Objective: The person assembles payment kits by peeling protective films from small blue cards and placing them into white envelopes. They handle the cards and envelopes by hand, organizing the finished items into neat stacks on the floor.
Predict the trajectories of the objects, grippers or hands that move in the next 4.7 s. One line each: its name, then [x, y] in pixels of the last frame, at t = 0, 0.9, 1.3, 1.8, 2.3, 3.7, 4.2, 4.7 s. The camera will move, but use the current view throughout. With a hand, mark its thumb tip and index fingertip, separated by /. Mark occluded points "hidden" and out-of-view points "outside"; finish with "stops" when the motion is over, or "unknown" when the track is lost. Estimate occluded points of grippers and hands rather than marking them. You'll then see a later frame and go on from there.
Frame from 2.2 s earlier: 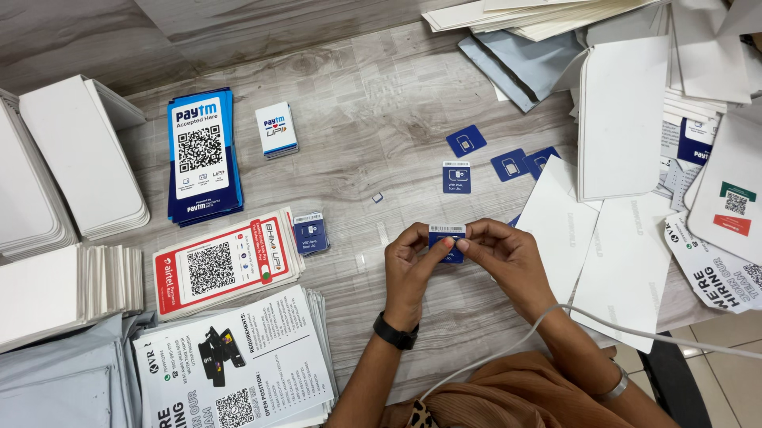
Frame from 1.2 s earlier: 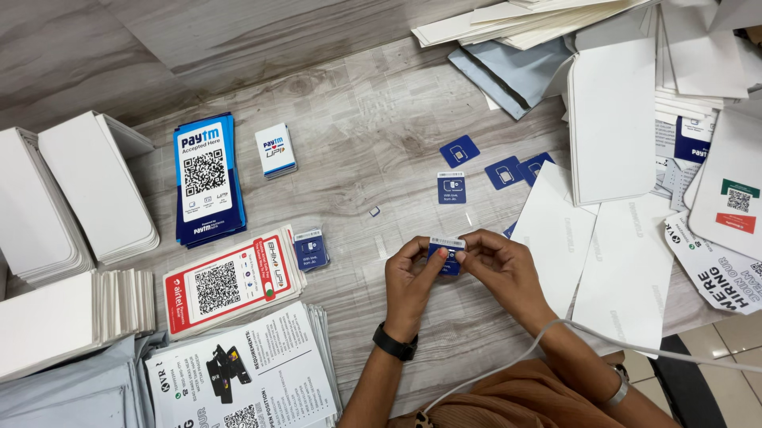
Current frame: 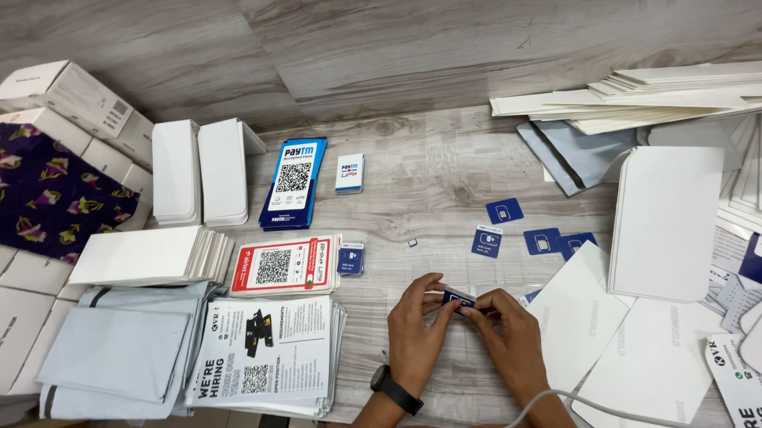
blue SIM card with barcode label: [458, 300] [354, 254] [352, 256] stops
blue SIM card with barcode label: [487, 240] [487, 240] [487, 240] [482, 247] [436, 259] stops
blue SIM card: [531, 296] [531, 296] [531, 296] [543, 297] hidden [480, 317] [395, 272] [398, 268]
flat white sheet: [576, 315] [576, 315] [576, 315] [554, 340] [599, 319] [587, 332] stops
left hand: [455, 304]/[441, 278] [362, 256]/[336, 254] [383, 250]/[346, 230] [495, 280]/[497, 251] [455, 292]/[456, 264] [461, 331]/[456, 303] [374, 265]/[387, 260] [369, 263]/[391, 257]
right hand: [465, 312]/[474, 313] [462, 322]/[467, 314] [466, 312]/[467, 307] [545, 308]/[557, 286] [483, 318]/[508, 269] [464, 326]/[458, 286] [405, 248]/[400, 236] [409, 247]/[405, 242]

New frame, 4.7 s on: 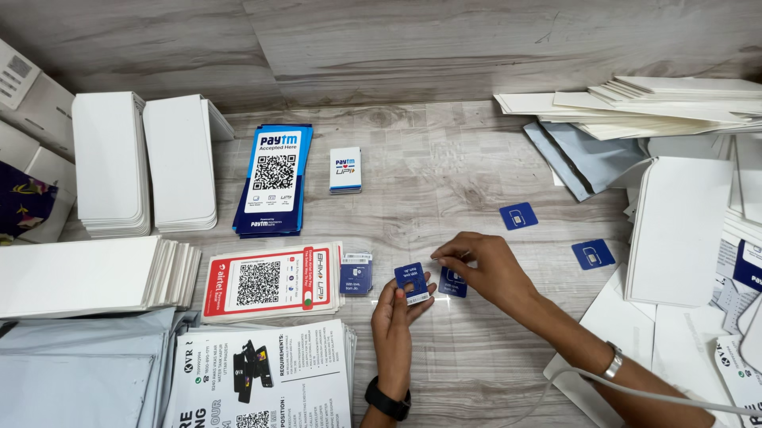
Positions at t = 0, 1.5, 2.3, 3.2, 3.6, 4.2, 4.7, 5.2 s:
blue SIM card: [412, 283] [490, 321] [493, 325] [497, 324] [491, 326] stops
left hand: [398, 285]/[417, 275] [484, 329]/[488, 314] [486, 330]/[490, 318] [486, 333]/[486, 316] [481, 333]/[482, 318] [483, 334]/[481, 323] stops
right hand: [443, 265]/[436, 258] [496, 332]/[510, 302] [495, 335]/[498, 310] [497, 331]/[501, 317] [492, 333]/[495, 318] [490, 338]/[495, 322] stops

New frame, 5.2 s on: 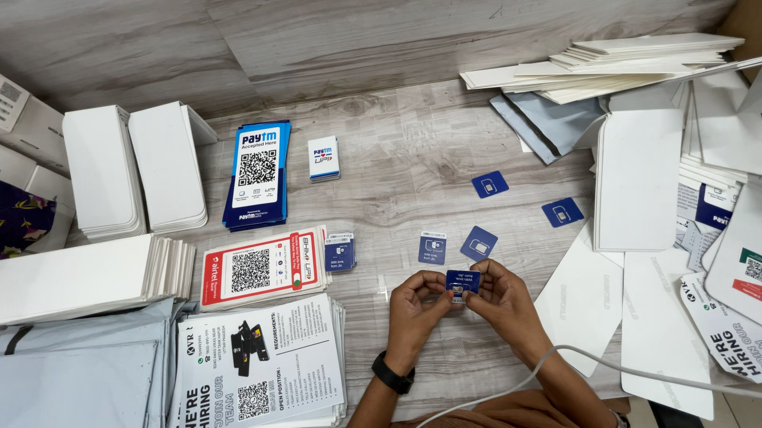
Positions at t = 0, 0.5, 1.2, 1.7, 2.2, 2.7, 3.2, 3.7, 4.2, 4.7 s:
blue SIM card with barcode label: [432, 247] [432, 247] [432, 247] [432, 247] [435, 246] [447, 270] [422, 281] [418, 281] [423, 281] [426, 288]
blue SIM card: [479, 244] [479, 244] [479, 244] [479, 244] [479, 244] [479, 244] [475, 238] [473, 253] [462, 258] [421, 271]
blue SIM card: [462, 284] [454, 280] [453, 275] [416, 272] [384, 278] [416, 280] hidden hidden hidden hidden
left hand: [454, 292]/[454, 283] [448, 280]/[450, 277] [444, 279]/[446, 277] [435, 270]/[424, 249] [365, 265]/[391, 244] [399, 255]/[437, 253] [403, 259]/[444, 262] [397, 257]/[439, 258] [407, 258]/[444, 259] [401, 253]/[443, 260]
right hand: [462, 295]/[465, 284] [456, 291]/[458, 286] [455, 290]/[461, 288] [437, 294]/[432, 276] [439, 266]/[435, 226] [459, 298]/[453, 250] [479, 260]/[493, 211] [479, 280]/[485, 234] [462, 275]/[463, 245] [431, 280]/[429, 256]

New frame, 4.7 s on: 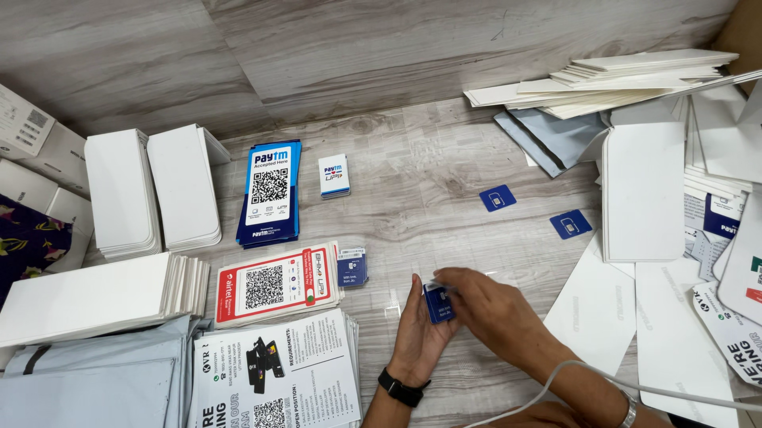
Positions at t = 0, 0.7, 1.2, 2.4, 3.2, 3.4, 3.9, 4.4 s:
blue SIM card: [497, 197] [481, 233] [482, 269] [438, 300] hidden hidden hidden hidden
blue SIM card: [437, 290] [439, 298] [445, 304] hidden hidden hidden hidden hidden
blue SIM card: [570, 224] [570, 224] [570, 224] [499, 280] [443, 310] [435, 302] [342, 273] [333, 275]
left hand: [414, 273]/[456, 279] [431, 282]/[454, 280] [430, 283]/[458, 284] [418, 280]/[456, 281] [425, 286]/[463, 299] [404, 282]/[454, 288] [416, 284]/[450, 285] [418, 287]/[449, 290]
right hand: [447, 300]/[443, 275] [489, 245]/[486, 225] [494, 272]/[492, 263] [501, 308]/[502, 258] [448, 340]/[428, 277] [443, 331]/[424, 276] [359, 293]/[336, 246] [345, 304]/[319, 246]

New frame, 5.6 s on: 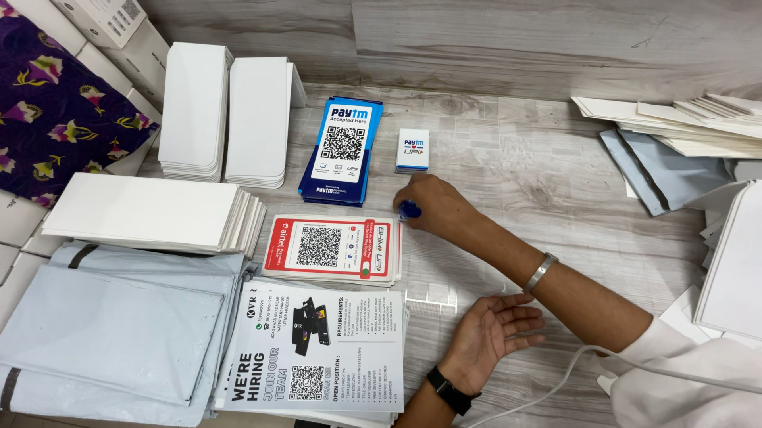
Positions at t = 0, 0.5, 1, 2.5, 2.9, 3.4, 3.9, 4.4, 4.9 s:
blue SIM card: [410, 209] [385, 190] [390, 181] [387, 182] [383, 184] [387, 180] [391, 180] [392, 182] [382, 188]
small stack of blue SIM cards: [410, 213] [385, 193] [394, 185] [386, 185] [383, 187] [387, 183] [392, 183] [392, 185] [383, 192]
stack of small Paytm UPI stickers: [413, 150] [413, 150] [415, 145] [396, 137] stops
right hand: [410, 225]/[398, 209] [388, 206]/[374, 190] [419, 173]/[412, 111] [394, 207]/[375, 153] [392, 203]/[379, 161] [400, 204]/[379, 160] [403, 199]/[375, 164] [404, 200]/[380, 163] [392, 211]/[381, 167]

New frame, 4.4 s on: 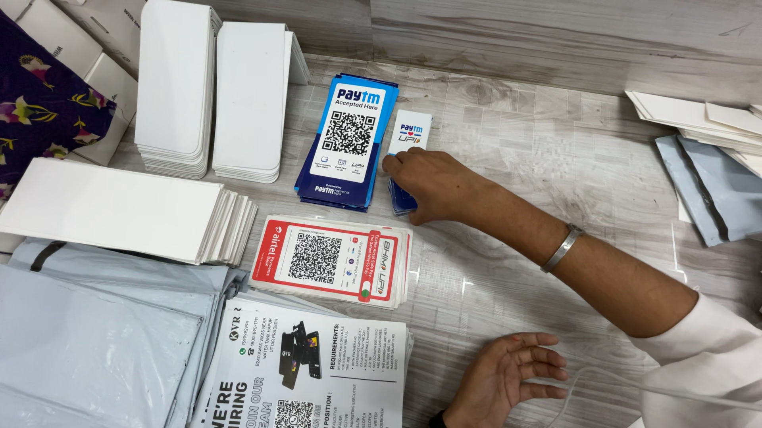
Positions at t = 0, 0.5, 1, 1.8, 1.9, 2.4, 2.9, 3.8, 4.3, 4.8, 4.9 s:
flat white sheet: hidden hidden hidden hidden hidden hidden outside outside [611, 418] [555, 389] [555, 389]
left hand: [516, 336]/[554, 344] [515, 337]/[556, 345] [518, 336]/[555, 345] [519, 338]/[553, 346] [520, 338]/[554, 347] [518, 340]/[554, 347] [519, 346]/[553, 350] [543, 361]/[566, 363] [571, 381]/[590, 377] [691, 344]/[671, 238] [688, 327]/[695, 220]
right hand: [416, 219]/[390, 172] [401, 228]/[390, 174] [424, 202]/[375, 167] [408, 205]/[383, 205] [407, 204]/[381, 205] [404, 209]/[373, 201] [609, 327]/[622, 268] [723, 371]/outside [667, 384]/[760, 354] [593, 346]/[586, 330] [591, 339]/[586, 325]

